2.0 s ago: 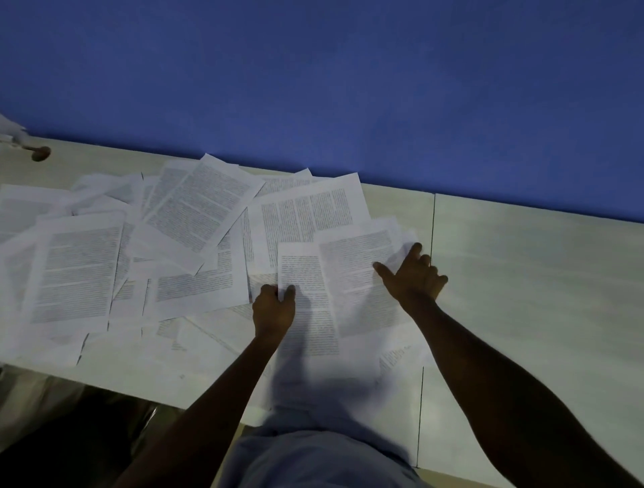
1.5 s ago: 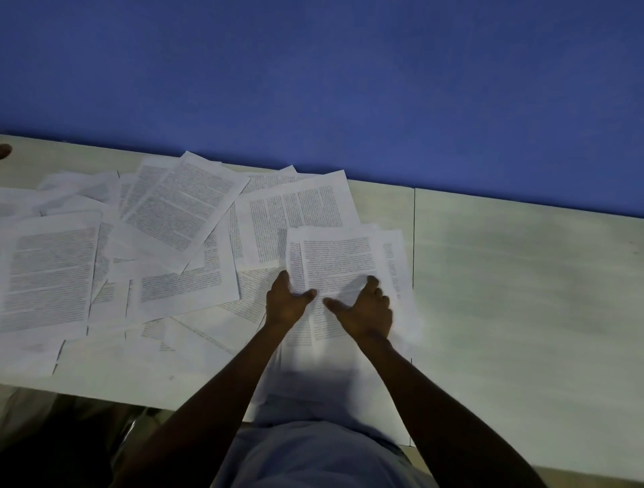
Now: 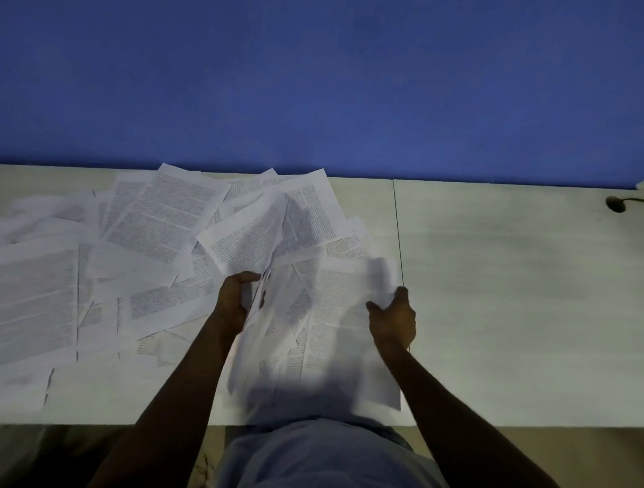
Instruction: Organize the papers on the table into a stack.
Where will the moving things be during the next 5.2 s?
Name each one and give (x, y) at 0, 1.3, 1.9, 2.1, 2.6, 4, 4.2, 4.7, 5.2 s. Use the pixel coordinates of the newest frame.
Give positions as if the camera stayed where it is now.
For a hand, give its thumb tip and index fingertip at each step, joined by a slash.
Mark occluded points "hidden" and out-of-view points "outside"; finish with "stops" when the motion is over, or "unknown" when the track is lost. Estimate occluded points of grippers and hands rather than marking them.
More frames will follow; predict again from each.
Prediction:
bundle of printed white papers: (317, 327) (347, 305) (302, 266) (290, 229) (281, 221) (295, 269) (292, 276) (318, 269) (328, 284)
left hand: (257, 278)/(267, 279) (335, 294)/(331, 277) (291, 247)/(276, 233) (279, 204)/(268, 189) (288, 206)/(275, 188) (259, 271)/(258, 268) (182, 231)/(218, 239) (240, 245)/(256, 253) (310, 291)/(313, 269)
right hand: (368, 303)/(390, 296) (373, 322)/(369, 301) (317, 264)/(325, 268) (296, 248)/(296, 254) (279, 214)/(289, 227) (335, 302)/(340, 287) (342, 306)/(340, 289) (340, 299)/(339, 281) (367, 267)/(357, 260)

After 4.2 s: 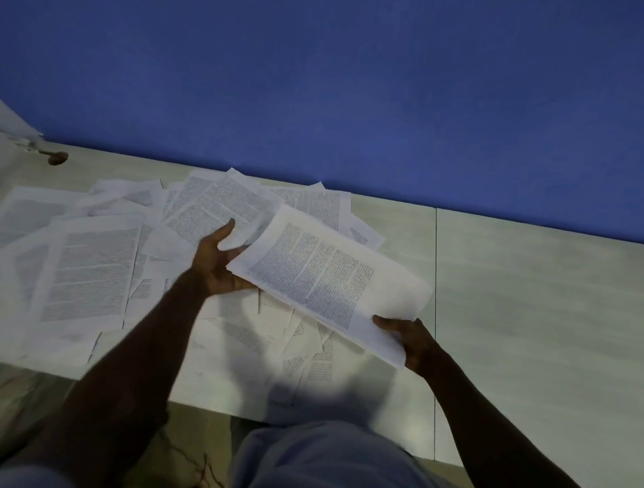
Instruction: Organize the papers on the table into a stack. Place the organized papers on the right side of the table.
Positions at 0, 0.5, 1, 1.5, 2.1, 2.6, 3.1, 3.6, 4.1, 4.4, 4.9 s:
bundle of printed white papers: (330, 284) (355, 281) (363, 296) (437, 350) (433, 357) stops
bundle of printed white papers: (209, 216) (209, 216) (209, 216) (209, 216) (209, 216) (209, 216) (227, 229) (237, 242) (276, 266) (272, 279) (265, 274)
left hand: (239, 225)/(267, 238) (288, 246)/(299, 256) (346, 300)/(350, 281) (404, 332)/(401, 325) (384, 322)/(372, 323) (204, 293)/(201, 298) (163, 225)/(150, 220) (194, 217)/(184, 221) (204, 240)/(194, 245) (222, 258)/(207, 253) (217, 245)/(220, 244)
right hand: (374, 321)/(373, 305) (373, 314)/(374, 296) (406, 286)/(395, 278) (468, 360)/(472, 362) (430, 334)/(439, 329) (245, 276)/(250, 271) (214, 232)/(260, 235) (207, 230)/(224, 224) (261, 266)/(290, 257) (260, 274)/(303, 271) (253, 281)/(262, 276)

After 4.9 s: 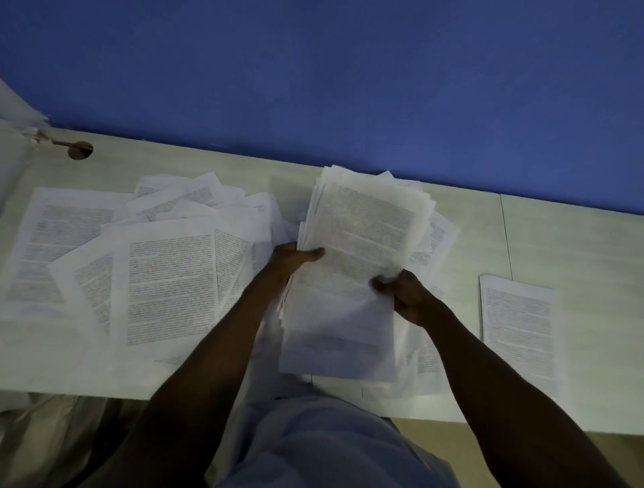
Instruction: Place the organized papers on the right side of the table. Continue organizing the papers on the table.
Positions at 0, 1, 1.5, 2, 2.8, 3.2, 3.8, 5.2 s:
bundle of printed white papers: (350, 272) (328, 289) (335, 292) (332, 298) (347, 279) (345, 270) (441, 297) (532, 341)
left hand: (323, 252)/(314, 248) (284, 269)/(280, 268) (274, 260)/(285, 266) (293, 293)/(297, 274) (276, 258)/(291, 263) (309, 292)/(318, 265) (423, 303)/(413, 287) (342, 310)/(306, 309)
right hand: (368, 288)/(366, 278) (378, 312)/(369, 309) (368, 323)/(366, 307) (363, 312)/(360, 301) (376, 299)/(380, 291) (394, 308)/(383, 299) (472, 326)/(469, 316) (386, 311)/(422, 300)

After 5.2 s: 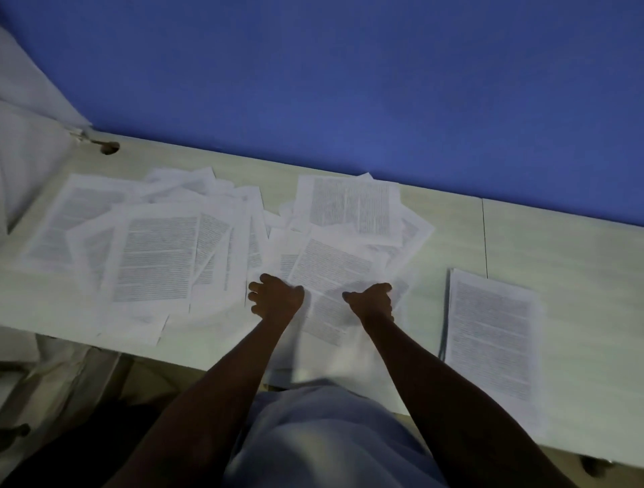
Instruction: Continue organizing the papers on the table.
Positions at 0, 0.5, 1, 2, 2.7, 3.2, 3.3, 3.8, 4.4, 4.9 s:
bundle of printed white papers: (327, 297) (328, 288) (329, 284) (320, 264) (317, 276) (333, 252) (336, 260) (358, 266) (451, 324) (475, 343)
left hand: (302, 289)/(269, 285) (298, 269)/(265, 262) (306, 263)/(265, 263) (302, 264)/(296, 258) (281, 261)/(291, 258) (322, 268)/(319, 248) (314, 270)/(319, 249) (342, 264)/(342, 249) (434, 312)/(431, 305) (461, 332)/(451, 325)
right hand: (343, 293)/(384, 289) (325, 285)/(367, 274) (345, 287)/(353, 278) (360, 278)/(358, 273) (360, 297)/(352, 284) (362, 295)/(357, 283) (391, 279)/(379, 277) (376, 297)/(370, 283) (497, 330)/(496, 336) (541, 357)/(553, 349)

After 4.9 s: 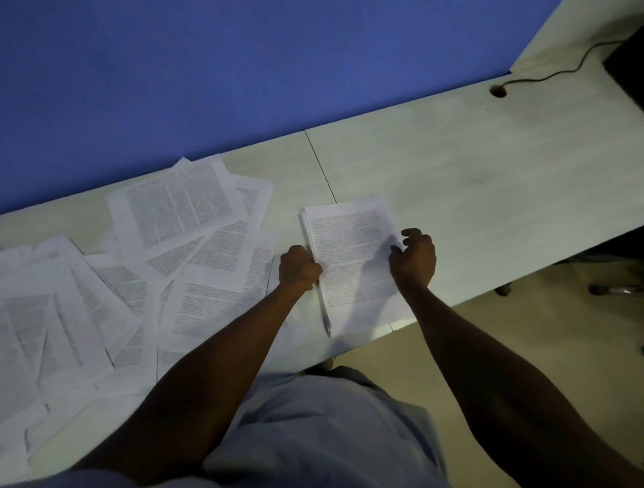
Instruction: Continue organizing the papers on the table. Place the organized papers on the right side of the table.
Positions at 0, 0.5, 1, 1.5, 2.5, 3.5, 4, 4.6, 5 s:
bundle of printed white papers: (355, 265) (371, 252) stops
bundle of printed white papers: (177, 208) (177, 208) (144, 198) (158, 205) (190, 234) (240, 289) (229, 303) (221, 297) (227, 270)
left hand: (327, 268)/(317, 266) (190, 294)/(189, 297) (127, 222)/(104, 207) (160, 202)/(135, 190) (184, 238)/(187, 239) (180, 272)/(163, 303) (203, 275)/(219, 282) (213, 296)/(215, 285) (138, 255)/(155, 289)
right hand: (394, 252)/(400, 239) (234, 250)/(237, 245) (196, 226)/(200, 233) (173, 207)/(219, 222) (228, 228)/(243, 230) (262, 277)/(278, 273) (265, 296)/(270, 280) (265, 300)/(260, 284) (265, 285)/(257, 269)

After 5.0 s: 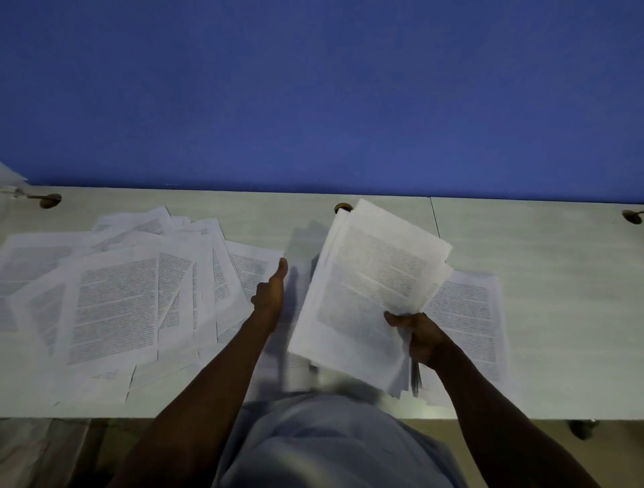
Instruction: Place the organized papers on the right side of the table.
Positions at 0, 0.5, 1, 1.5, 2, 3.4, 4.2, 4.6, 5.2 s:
bundle of printed white papers: (367, 294) (361, 313) (335, 329) (316, 305) (320, 315) (313, 299) (303, 273) (335, 309) (466, 332)
left hand: (284, 255)/(269, 287) (320, 290)/(312, 306) (296, 313)/(260, 315) (292, 317)/(294, 300) (302, 310)/(300, 293) (273, 294)/(280, 283) (279, 266)/(280, 261) (315, 308)/(321, 291) (433, 320)/(427, 315)
right hand: (381, 320)/(375, 302) (376, 322)/(390, 323) (350, 335)/(366, 321) (353, 304)/(347, 295) (336, 308)/(337, 294) (356, 302)/(352, 294) (330, 305)/(324, 288) (354, 285)/(351, 276) (497, 333)/(504, 343)

